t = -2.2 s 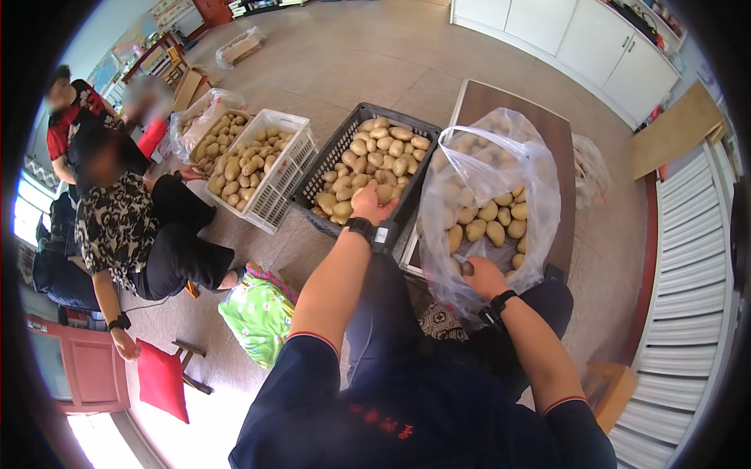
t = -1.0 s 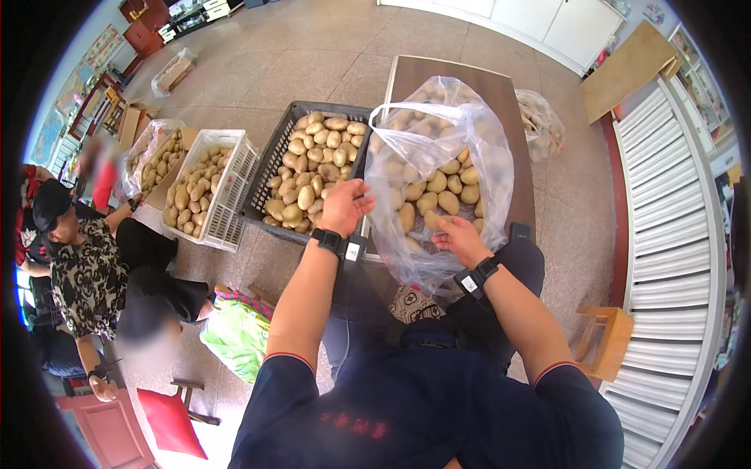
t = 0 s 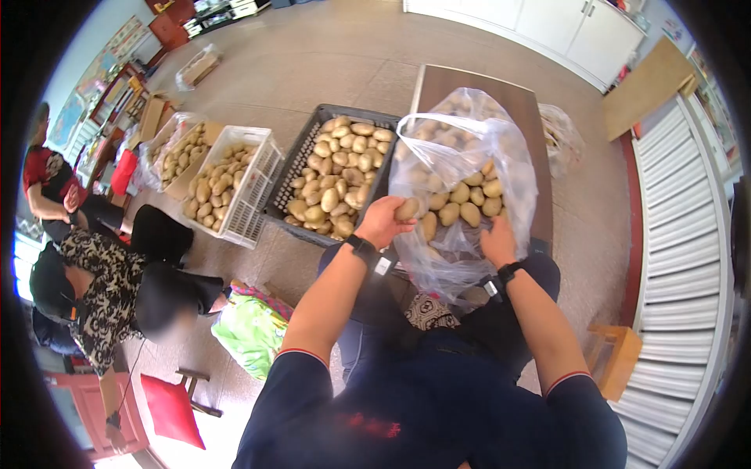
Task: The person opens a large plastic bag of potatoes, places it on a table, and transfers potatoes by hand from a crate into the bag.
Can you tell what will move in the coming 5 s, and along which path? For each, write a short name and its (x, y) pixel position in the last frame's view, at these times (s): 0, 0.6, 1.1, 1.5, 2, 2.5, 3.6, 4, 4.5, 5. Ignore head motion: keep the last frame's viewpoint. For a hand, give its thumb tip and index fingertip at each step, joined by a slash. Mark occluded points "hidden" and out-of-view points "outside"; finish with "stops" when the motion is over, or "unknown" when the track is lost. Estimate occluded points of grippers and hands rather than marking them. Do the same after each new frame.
yellow-brown potato: (406, 210) (353, 189) (342, 187) hidden hidden hidden hidden hidden hidden hidden
yellow-brown potato: hidden (507, 235) (481, 241) (478, 242) (475, 243) (467, 227) (389, 190) (361, 183) (343, 187) (350, 179)
left hand: (401, 194)/(408, 197) (346, 180)/(351, 181) (349, 184)/(338, 194) (341, 181)/(337, 184) (365, 180)/(366, 176) (406, 193)/(408, 192) (383, 178)/(392, 181) (351, 174)/(358, 174) (358, 185)/(342, 182) (332, 181)/(338, 182)
right hand: (484, 226)/(492, 216) (483, 250)/(501, 229) (476, 256)/(488, 231) (477, 254)/(485, 234) (475, 254)/(485, 238) (465, 226)/(472, 225) (479, 247)/(481, 244) (477, 260)/(485, 253) (472, 266)/(481, 257) (471, 261)/(476, 248)

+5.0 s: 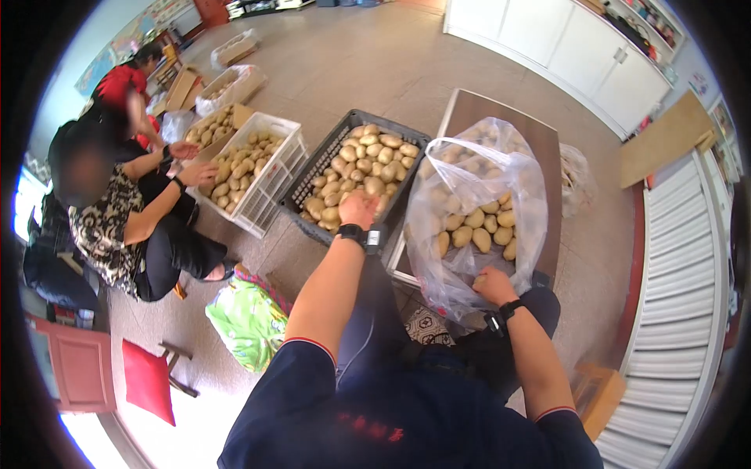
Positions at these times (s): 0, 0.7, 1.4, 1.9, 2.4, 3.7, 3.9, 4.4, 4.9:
yellow-brown potato: (480, 281) (463, 247) (433, 230) (395, 198) (367, 196) hidden hidden hidden hidden
yellow-brown potato: hidden hidden hidden (462, 235) (462, 235) (455, 253) (457, 253) (461, 253) (463, 249)
left hand: (357, 185)/(361, 188) (424, 206)/(425, 207) (436, 214)/(441, 218) (389, 185)/(395, 188) (361, 186)/(362, 186) (376, 179)/(381, 180) (386, 181)/(392, 180) (394, 187)/(399, 185) (396, 191)/(400, 188)
right hand: (476, 285)/(483, 273) (464, 253)/(463, 236) (453, 228)/(445, 232) (474, 250)/(478, 239) (463, 250)/(465, 229) (461, 260)/(462, 252) (459, 264)/(462, 249) (461, 257)/(467, 244) (465, 247)/(462, 244)

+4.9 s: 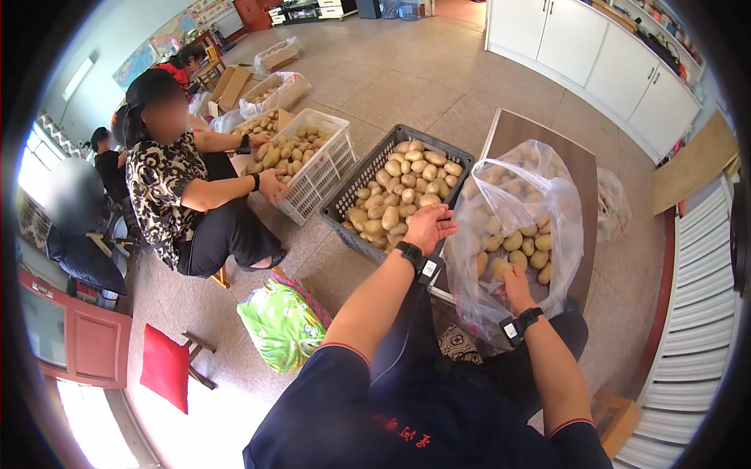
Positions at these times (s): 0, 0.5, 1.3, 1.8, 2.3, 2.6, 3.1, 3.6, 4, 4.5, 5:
yellow-brown potato: (501, 269) (478, 245) (439, 212) (405, 213) (411, 214) (413, 212) (413, 212) (413, 212) (413, 212) (413, 212) hidden
yellow-brown potato: hidden hidden hidden hidden hidden hidden (473, 292) (498, 288) (508, 283) (478, 247) (430, 204)
left hand: (443, 205)/(446, 203) (457, 211)/(461, 214) (433, 195)/(441, 201) (397, 210)/(400, 203) (408, 211)/(407, 206) (424, 209)/(425, 206) (430, 214)/(431, 213) (431, 224)/(435, 224) (461, 225)/(461, 226) (481, 230)/(486, 243) (425, 196)/(430, 199)
right hand: (504, 266)/(502, 263) (485, 237)/(477, 248) (494, 264)/(491, 267) (482, 304)/(484, 300) (474, 305)/(472, 293) (474, 305)/(474, 287) (472, 299)/(480, 288) (490, 294)/(503, 286) (501, 287)/(505, 275) (479, 249)/(477, 243) (503, 262)/(508, 251)

